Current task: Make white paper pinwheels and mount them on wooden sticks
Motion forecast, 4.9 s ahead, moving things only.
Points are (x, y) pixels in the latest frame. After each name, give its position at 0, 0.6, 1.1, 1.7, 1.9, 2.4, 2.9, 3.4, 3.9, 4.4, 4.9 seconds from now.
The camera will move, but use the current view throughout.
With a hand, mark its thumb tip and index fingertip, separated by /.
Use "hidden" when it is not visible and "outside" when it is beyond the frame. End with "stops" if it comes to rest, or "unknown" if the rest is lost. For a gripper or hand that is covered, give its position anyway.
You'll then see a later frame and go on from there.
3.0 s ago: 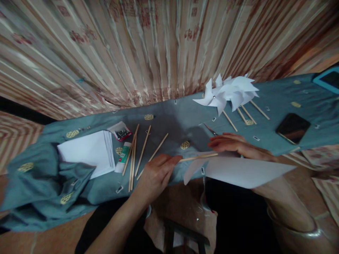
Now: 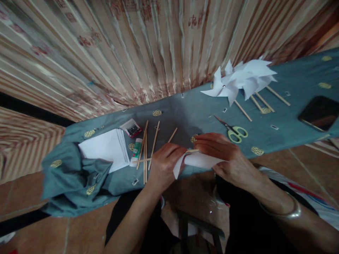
white paper pinwheel: (196, 160) (196, 165) (195, 165) (197, 154) (190, 149) (173, 125) (165, 116) (170, 111) (178, 105) (184, 108) (176, 106)
wooden pinwheel stick: (165, 156) (163, 160) (163, 161) (166, 154) (169, 154) (164, 154) (168, 156) (173, 147) (183, 138) (188, 139) (184, 138)
left hand: (189, 156)/(188, 153) (190, 159)/(189, 157) (190, 159)/(189, 158) (188, 153)/(187, 151) (186, 149)/(184, 148) (171, 131)/(168, 129) (165, 126)/(164, 126) (174, 132)/(174, 131) (187, 138)/(184, 133) (194, 138)/(189, 135) (190, 137)/(185, 132)
right hand: (205, 158)/(193, 152) (204, 164)/(193, 159) (204, 162)/(193, 157) (202, 152)/(192, 141) (199, 152)/(193, 134) (202, 143)/(197, 125) (170, 165)/(169, 162) (170, 159)/(175, 164) (179, 152)/(183, 156) (212, 121)/(205, 123) (187, 161)/(192, 163)

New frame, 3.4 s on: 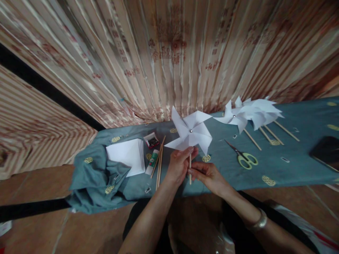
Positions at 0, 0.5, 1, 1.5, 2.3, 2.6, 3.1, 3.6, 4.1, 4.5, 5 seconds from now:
white paper pinwheel: (191, 131) (197, 127) (202, 130) (195, 127) (204, 128) (204, 128) (204, 128) (203, 128) (195, 124) (196, 124) (206, 128)
wooden pinwheel stick: (190, 160) (198, 154) (203, 156) (200, 155) (206, 155) (206, 155) (206, 156) (205, 156) (200, 150) (201, 151) (207, 156)
left hand: (195, 147)/(193, 147) (203, 155)/(199, 150) (209, 156)/(203, 152) (205, 154)/(200, 149) (212, 162)/(206, 155) (211, 162)/(206, 156) (211, 163)/(205, 156) (211, 162)/(205, 155) (206, 156)/(200, 151) (208, 159)/(202, 152) (215, 166)/(208, 158)
right hand: (187, 171)/(189, 177) (195, 166)/(197, 171) (225, 144)/(218, 145) (201, 175)/(204, 179) (221, 144)/(218, 142) (220, 144)/(217, 142) (217, 146)/(215, 146) (213, 148)/(211, 150) (202, 170)/(207, 174) (204, 167)/(207, 170) (220, 144)/(219, 141)

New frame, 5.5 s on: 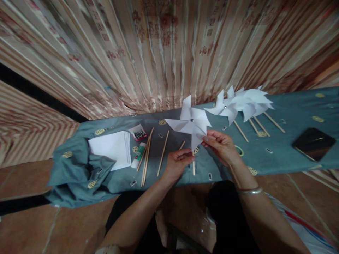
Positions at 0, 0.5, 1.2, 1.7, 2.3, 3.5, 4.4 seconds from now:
white paper pinwheel: (192, 121) (193, 121) (203, 126) (202, 125) (197, 122) (194, 120) (199, 122)
left hand: (199, 159)/(194, 151) (200, 159)/(194, 151) (203, 165)/(198, 157) (203, 164)/(198, 156) (199, 160)/(193, 152) (197, 159)/(192, 151) (200, 162)/(195, 153)
right hand: (203, 139)/(203, 136) (196, 143)/(196, 140) (225, 122)/(224, 121) (221, 128)/(221, 125) (213, 133)/(214, 131) (210, 136)/(209, 141) (219, 130)/(220, 126)

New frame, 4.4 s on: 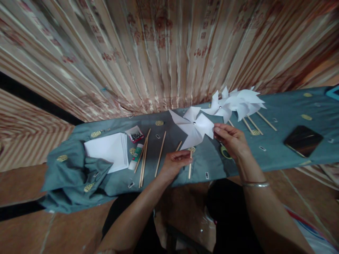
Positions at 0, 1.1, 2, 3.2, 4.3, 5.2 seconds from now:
right hand: (214, 129)/(215, 126) (205, 136)/(205, 134) (198, 141)/(197, 140) (213, 129)/(212, 126) (206, 135)/(207, 135) (200, 139)/(200, 142)

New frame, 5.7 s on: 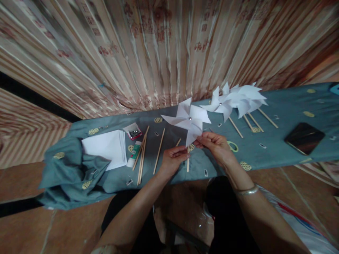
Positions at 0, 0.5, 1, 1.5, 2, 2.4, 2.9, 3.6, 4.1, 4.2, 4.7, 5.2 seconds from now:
white paper pinwheel: (190, 118) (190, 118) (194, 120) (194, 121) (191, 120) (191, 119) (190, 119) (191, 119) (191, 119) (190, 118) (193, 118) (215, 96)
wooden pinwheel stick: (188, 150) (189, 148) (190, 150) (190, 151) (189, 148) (189, 147) (189, 147) (190, 146) (190, 149) (189, 159) (193, 158) (222, 123)
right hand: (197, 137)/(197, 141) (195, 139)/(195, 143) (218, 123)/(221, 121) (213, 126)/(216, 123) (211, 128)/(214, 126) (209, 129)/(212, 128) (205, 133)/(208, 132) (199, 135)/(202, 140) (192, 141)/(193, 144) (187, 146)/(190, 146) (189, 147)/(191, 147) (218, 123)/(219, 125)

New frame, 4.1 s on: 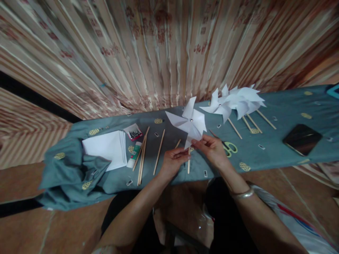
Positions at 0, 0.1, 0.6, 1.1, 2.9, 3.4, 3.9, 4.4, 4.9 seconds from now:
white paper pinwheel: (191, 120) (190, 120) (193, 119) (214, 98) (211, 105) stops
wooden pinwheel stick: (190, 150) (189, 160) (193, 158) (222, 124) hidden (224, 129) stops
loose wooden stick: (178, 144) (178, 144) (178, 144) (178, 144) (178, 144) (178, 144) (178, 144) (178, 144) (169, 162)
left hand: (194, 158)/(189, 150) (195, 158)/(190, 149) (197, 158)/(192, 149) (191, 157)/(190, 151) (193, 159)/(193, 153) (180, 160)/(180, 153) (166, 160)/(169, 156) (148, 156)/(153, 153) (158, 164)/(163, 160)
right hand: (192, 142)/(193, 145) (187, 147)/(190, 147) (189, 148)/(191, 148) (217, 125)/(218, 127) (219, 116)/(227, 119) (188, 141)/(189, 143) (185, 151)/(184, 149) (184, 151)/(185, 149) (177, 153)/(175, 148)

